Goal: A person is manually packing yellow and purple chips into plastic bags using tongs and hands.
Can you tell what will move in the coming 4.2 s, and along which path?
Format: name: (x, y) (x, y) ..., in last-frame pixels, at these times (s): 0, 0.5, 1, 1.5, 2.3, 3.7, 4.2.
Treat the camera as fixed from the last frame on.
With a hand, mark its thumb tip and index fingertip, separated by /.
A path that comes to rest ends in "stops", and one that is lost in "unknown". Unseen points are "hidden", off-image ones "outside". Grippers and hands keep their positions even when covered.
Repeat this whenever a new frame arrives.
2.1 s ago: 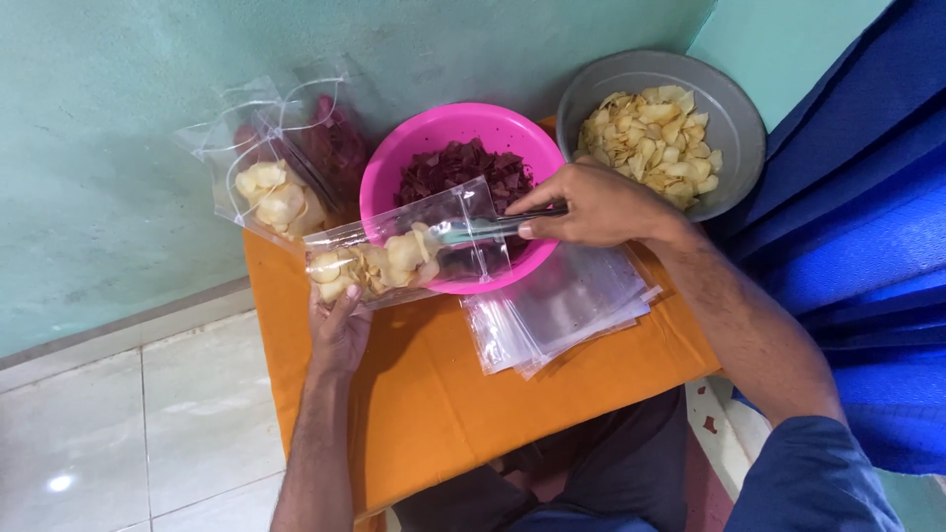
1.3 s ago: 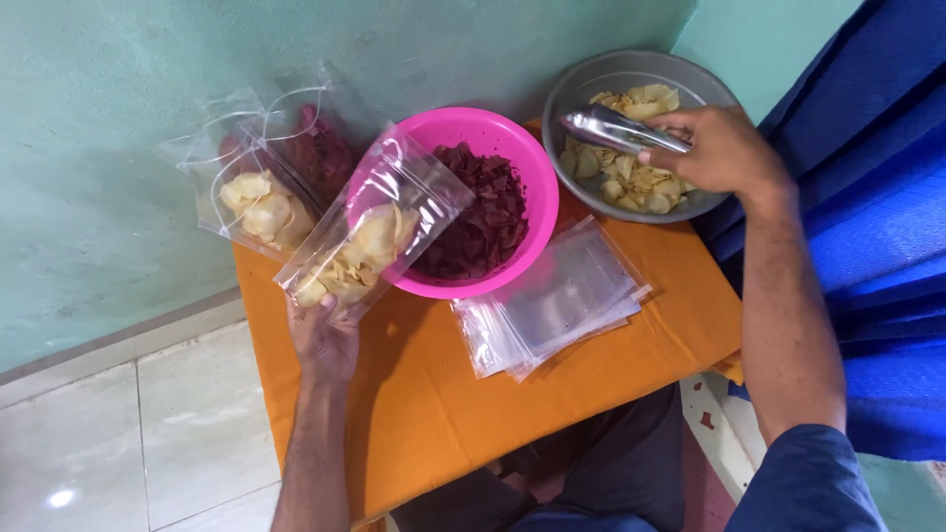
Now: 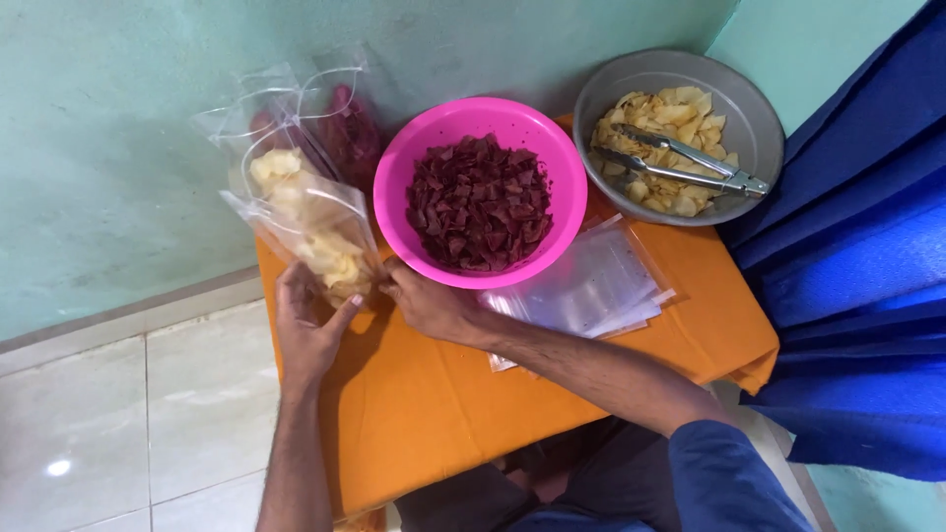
clear plastic bag of yellow chips: (313, 241) (313, 245) (320, 275) (345, 282) (337, 294) (300, 250) (338, 245)
left hand: (363, 299)/(311, 268) (382, 292)/(300, 258) (402, 317)/(320, 248) (374, 305)/(340, 272) (393, 322)/(334, 264) (393, 314)/(357, 275) (348, 314)/(331, 289)
right hand: (380, 286)/(381, 273) (397, 291)/(385, 278) (380, 318)/(375, 304) (387, 333)/(388, 278) (401, 283)/(393, 267) (396, 303)/(396, 299) (385, 330)/(376, 257)

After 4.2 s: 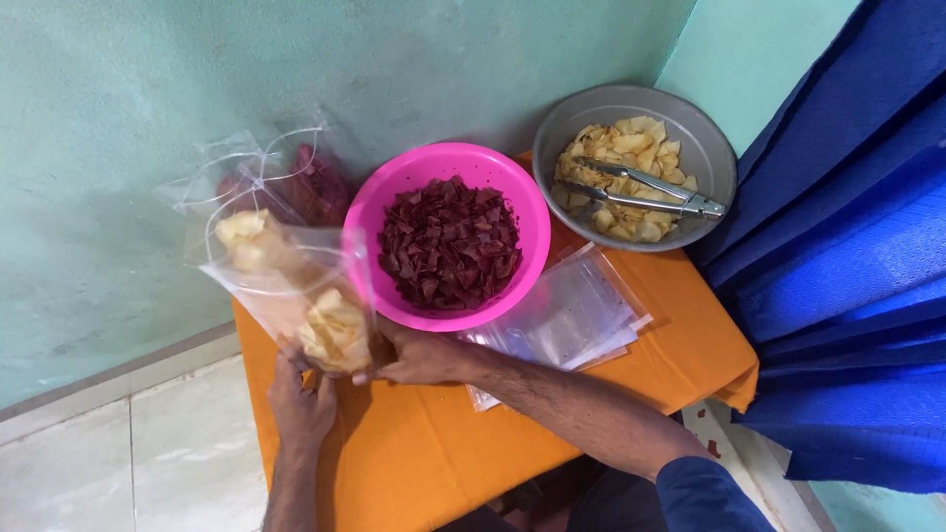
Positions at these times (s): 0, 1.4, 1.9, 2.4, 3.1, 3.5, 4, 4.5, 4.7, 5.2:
clear plastic bag of yellow chips: (307, 300) (294, 342) (294, 337) (297, 359) (300, 357) (305, 367) (307, 371) (317, 381) (317, 374) (307, 314)
left hand: (325, 367)/(306, 343) (349, 368)/(353, 377) (359, 368)/(339, 342) (356, 370)/(345, 349) (345, 375)/(316, 336) (355, 375)/(348, 359) (358, 381)/(318, 335) (362, 385)/(335, 358) (369, 384)/(314, 326) (355, 368)/(328, 365)
right hand: (355, 384)/(345, 309) (356, 384)/(340, 316) (357, 377)/(354, 333) (358, 374)/(346, 342) (361, 370)/(339, 333) (359, 366)/(334, 338) (357, 378)/(340, 338) (357, 384)/(341, 346) (354, 387)/(335, 335) (347, 382)/(343, 276)

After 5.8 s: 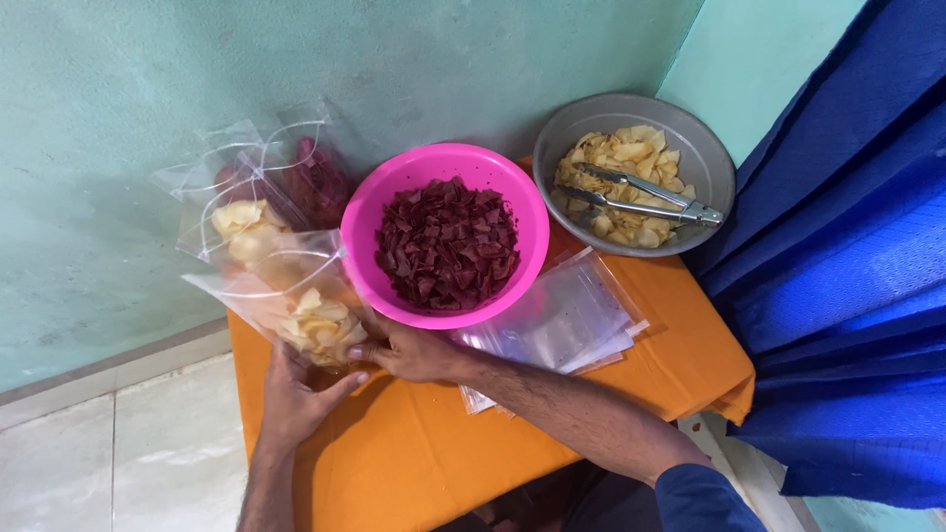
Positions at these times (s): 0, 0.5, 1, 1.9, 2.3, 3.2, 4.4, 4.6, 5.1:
clear plastic bag of yellow chips: (296, 299) (293, 296) (292, 300) (277, 347) (282, 350) (285, 305) (270, 326) (269, 328) (270, 344)
left hand: (361, 377)/(316, 328) (321, 365)/(300, 351) (334, 363)/(315, 355) (327, 369)/(341, 363) (336, 379)/(328, 354) (305, 332)/(284, 278) (336, 335)/(299, 305) (361, 359)/(275, 296) (364, 336)/(338, 321)
right hand: (347, 357)/(334, 299) (348, 388)/(334, 310) (348, 376)/(335, 318) (347, 377)/(323, 341) (348, 378)/(326, 342) (340, 359)/(356, 358) (341, 389)/(328, 323) (351, 363)/(341, 327) (349, 376)/(337, 331)

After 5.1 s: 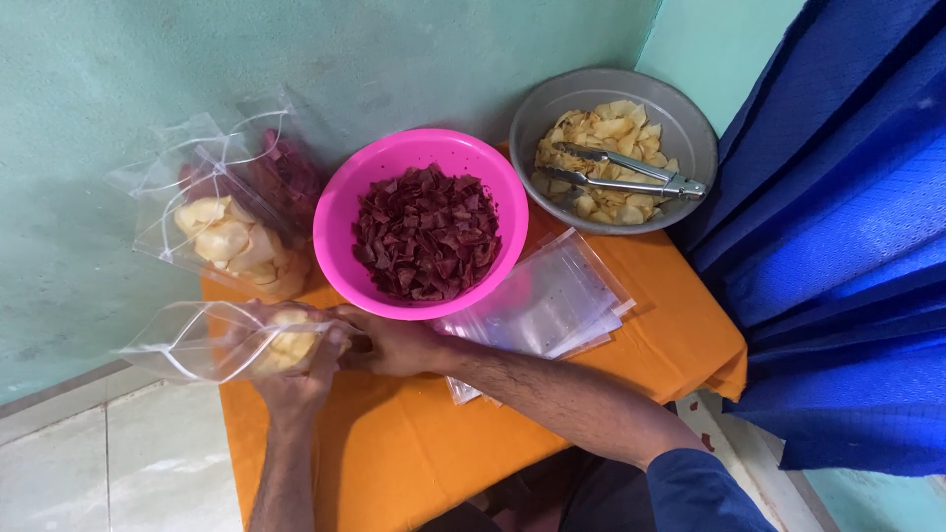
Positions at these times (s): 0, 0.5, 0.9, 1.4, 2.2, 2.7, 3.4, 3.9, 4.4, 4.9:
clear plastic bag of yellow chips: (239, 341) (247, 335) (247, 329) (248, 308) (248, 302) (249, 302) (246, 302) (248, 307) (254, 317) (242, 308)
left hand: (339, 328)/(311, 315) (330, 329)/(272, 312) (324, 329)/(281, 305) (300, 353)/(278, 317) (303, 345)/(273, 303) (293, 341)/(280, 309) (286, 351)/(272, 307) (294, 355)/(252, 308) (296, 347)/(239, 317) (280, 353)/(210, 285)
right hand: (325, 370)/(311, 325) (326, 369)/(324, 348) (325, 370)/(312, 330) (318, 370)/(325, 357) (298, 374)/(297, 356) (320, 389)/(319, 360) (331, 387)/(334, 356) (341, 355)/(333, 353) (323, 415)/(329, 371) (314, 380)/(334, 354)

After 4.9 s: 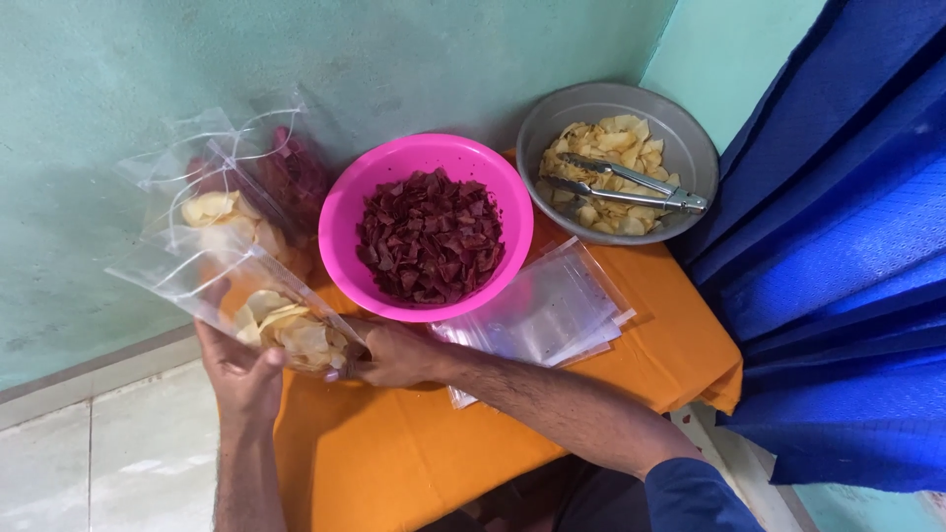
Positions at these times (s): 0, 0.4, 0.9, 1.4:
clear plastic bag of yellow chips: (247, 301) (238, 311) (232, 319) (233, 324)
left hand: (282, 348)/(213, 278) (298, 340)/(217, 286) (282, 346)/(216, 288) (302, 360)/(264, 309)
right hand: (317, 376)/(336, 351) (310, 373)/(324, 353) (317, 377)/(319, 350) (311, 380)/(293, 322)

